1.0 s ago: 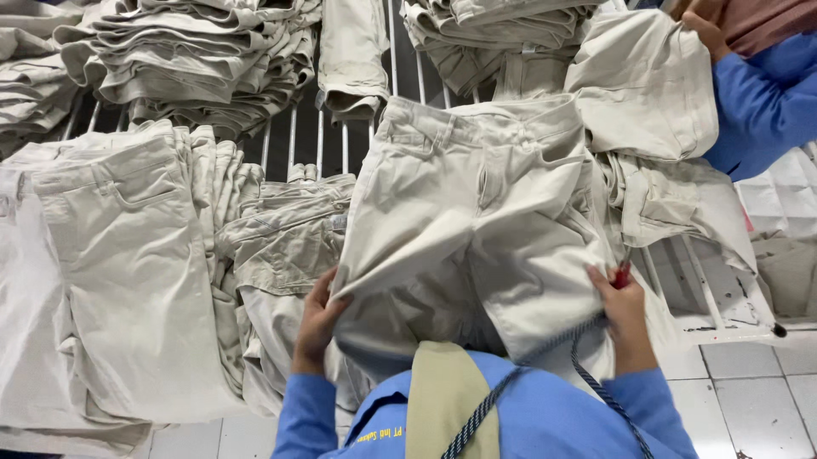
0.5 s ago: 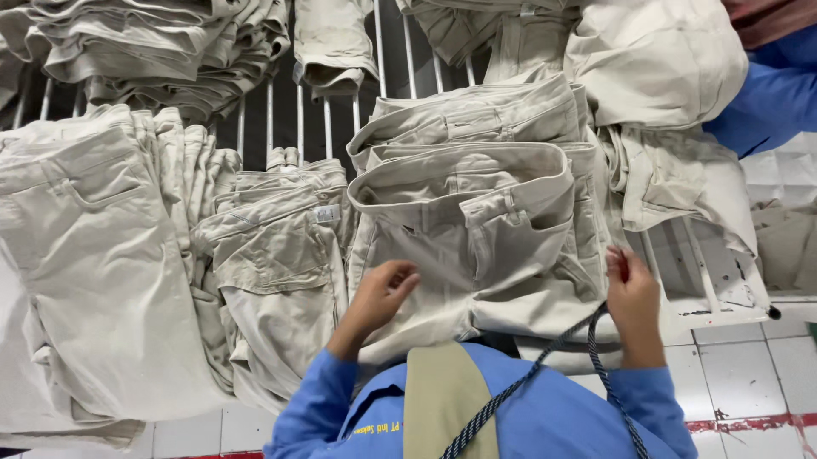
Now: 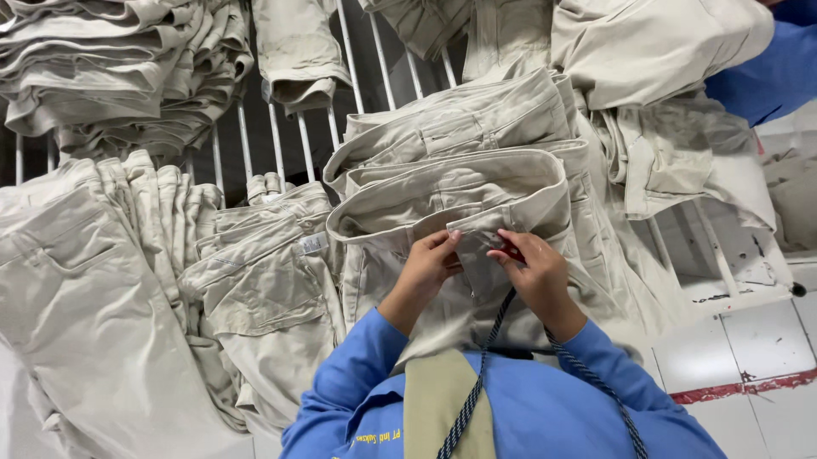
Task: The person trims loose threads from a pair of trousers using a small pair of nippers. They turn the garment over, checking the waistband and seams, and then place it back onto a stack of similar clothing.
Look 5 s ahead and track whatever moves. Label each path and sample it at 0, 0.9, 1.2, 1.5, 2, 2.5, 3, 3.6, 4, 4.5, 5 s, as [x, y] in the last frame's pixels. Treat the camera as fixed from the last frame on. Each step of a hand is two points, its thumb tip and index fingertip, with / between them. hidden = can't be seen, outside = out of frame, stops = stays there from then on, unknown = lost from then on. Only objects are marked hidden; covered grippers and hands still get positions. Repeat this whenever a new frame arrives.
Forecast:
beige trousers: [466, 255] [456, 266] [459, 264] [457, 267] [454, 265] [454, 269] [461, 254] [464, 287] [462, 288] [468, 296] [470, 296]
red thread nippers: [513, 251] [533, 261] [510, 285] [483, 299] [470, 276] [458, 254] [526, 267] [480, 372] [465, 412] [535, 329] [511, 353]
left hand: [461, 233]/[464, 235] [454, 313]/[456, 306] [416, 255]/[413, 267] [401, 264]/[405, 263] [406, 259]/[411, 256] [342, 257]/[300, 250] [366, 241]/[354, 231] [409, 323]/[417, 323] [428, 340]/[433, 334] [466, 396]/[460, 395] [467, 405]/[461, 418]
right hand: [487, 252]/[499, 229] [518, 258]/[523, 244] [493, 284]/[496, 269] [460, 304]/[462, 283] [426, 260]/[429, 242] [443, 258]/[446, 241] [513, 264]/[514, 250] [449, 394]/[449, 350] [456, 436]/[432, 397] [495, 333]/[497, 330] [481, 359]/[474, 354]

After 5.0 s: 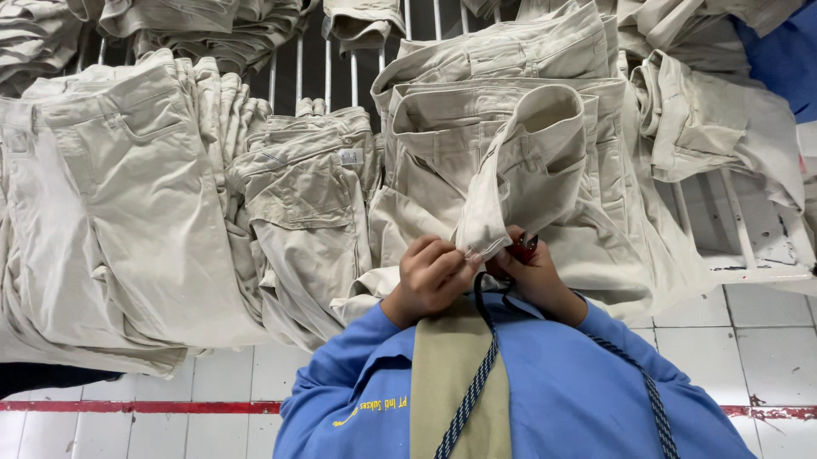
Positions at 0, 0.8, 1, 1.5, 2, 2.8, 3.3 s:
beige trousers: [492, 201] [492, 202] [487, 202] [477, 210] [454, 206] [406, 237] [402, 249]
red thread nippers: [523, 247] [506, 259] [517, 263] [591, 184] [580, 124] [509, 260] [498, 279]
left hand: [480, 253]/[473, 266] [472, 250]/[470, 262] [406, 201]/[404, 216] [392, 216]/[373, 216] [337, 191]/[327, 173] [466, 273]/[465, 265] [477, 283]/[473, 283]
right hand: [495, 250]/[489, 247] [493, 263]/[507, 248] [497, 264]/[506, 249] [563, 172]/[589, 196] [548, 138]/[562, 136] [474, 267]/[471, 257] [488, 285]/[486, 272]

